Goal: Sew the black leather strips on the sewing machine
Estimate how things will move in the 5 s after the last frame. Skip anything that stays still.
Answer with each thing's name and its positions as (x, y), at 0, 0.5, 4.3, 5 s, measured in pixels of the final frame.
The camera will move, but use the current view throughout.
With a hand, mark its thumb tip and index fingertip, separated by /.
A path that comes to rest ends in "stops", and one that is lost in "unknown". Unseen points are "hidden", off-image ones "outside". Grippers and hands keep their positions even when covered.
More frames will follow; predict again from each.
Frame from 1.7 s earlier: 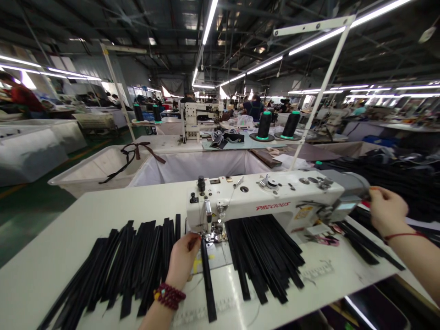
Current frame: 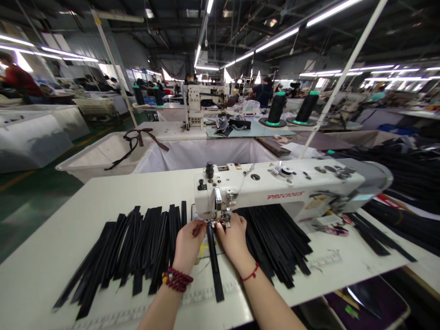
right hand: (221, 223)/(220, 221) (218, 223)/(218, 220) (390, 154)/(393, 155) (221, 222)/(216, 222)

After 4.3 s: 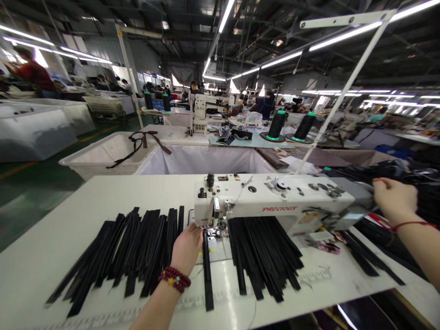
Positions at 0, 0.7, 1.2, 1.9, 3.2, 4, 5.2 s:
left hand: (199, 232)/(203, 238) (202, 231)/(206, 236) (202, 232)/(206, 236) (208, 250)/(212, 244) (194, 244)/(200, 238) (198, 245)/(203, 237) (204, 266)/(206, 247)
right hand: (379, 177)/(382, 178) (216, 230)/(212, 229) (214, 231)/(209, 232) (220, 258)/(221, 265) (207, 287)/(202, 280) (210, 289)/(202, 282) (207, 315)/(211, 298)

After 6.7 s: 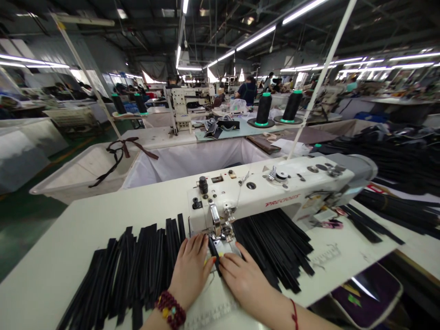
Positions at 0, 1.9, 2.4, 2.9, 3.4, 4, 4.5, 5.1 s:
black leather strip: (212, 247) (192, 230) (211, 300) (217, 271) (218, 270) (218, 272) (214, 252) (208, 238)
left hand: (210, 255)/(208, 239) (187, 219)/(189, 224) (214, 294)/(217, 282) (210, 272)/(214, 254) (207, 267)/(213, 250) (211, 279)/(217, 260) (207, 264)/(213, 248) (206, 258)/(211, 243)
right hand: (223, 274)/(218, 267) (219, 320)/(213, 316) outside (231, 305)/(221, 298) (228, 295)/(219, 291) (235, 316)/(225, 308) (225, 278)/(218, 275) (219, 258)/(212, 256)

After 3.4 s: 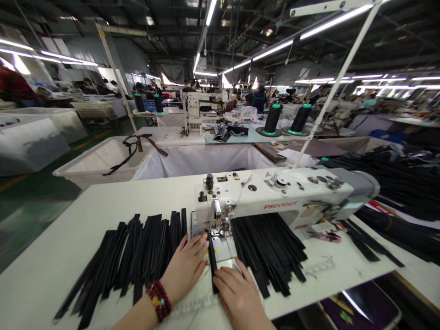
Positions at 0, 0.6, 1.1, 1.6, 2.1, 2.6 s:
black leather strip: (213, 263) (214, 265) (211, 246) (207, 233) stops
left hand: (203, 259)/(211, 245) (206, 270)/(213, 254) (204, 257)/(211, 243) (203, 251)/(210, 238) stops
right hand: (221, 285)/(213, 281) (225, 305)/(217, 297) (219, 271)/(213, 267) (215, 252)/(209, 249) (225, 294)/(217, 290) (223, 294)/(217, 290)

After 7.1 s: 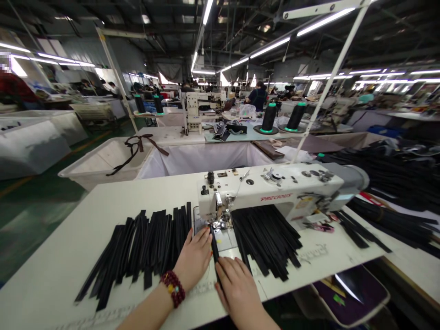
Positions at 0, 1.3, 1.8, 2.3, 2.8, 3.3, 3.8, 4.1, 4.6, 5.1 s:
black leather strip: (216, 257) (210, 236) (209, 228) (201, 219) (203, 271) (216, 257) (216, 254) (217, 255) (216, 250) (213, 236)
left hand: (209, 251)/(214, 239) (206, 242)/(211, 231) (202, 234)/(210, 229) (190, 206)/(193, 209) (211, 275)/(215, 271) (209, 256)/(213, 240) (209, 250)/(213, 235) (210, 253)/(214, 240) (209, 251)/(213, 238) (208, 246)/(212, 231)
right hand: (217, 280)/(215, 268) (211, 254)/(210, 244) (211, 257)/(210, 245) (213, 283)/(212, 280) (208, 314)/(200, 312) (218, 284)/(215, 282) (219, 277)/(215, 273) (223, 285)/(219, 273) (217, 284)/(218, 272) (216, 253)/(214, 251)

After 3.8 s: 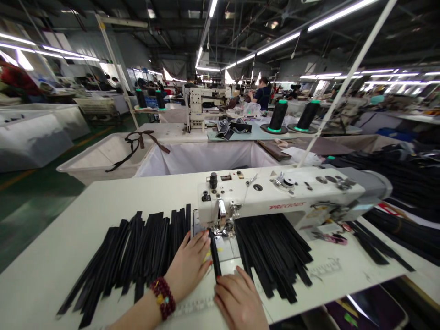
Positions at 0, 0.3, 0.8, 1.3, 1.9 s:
black leather strip: (216, 264) (218, 266) (216, 260) (213, 243) (210, 234)
right hand: (220, 294)/(215, 289) (224, 304)/(220, 288) (217, 300)/(218, 286) (217, 263)/(214, 260) (216, 241)/(214, 241)

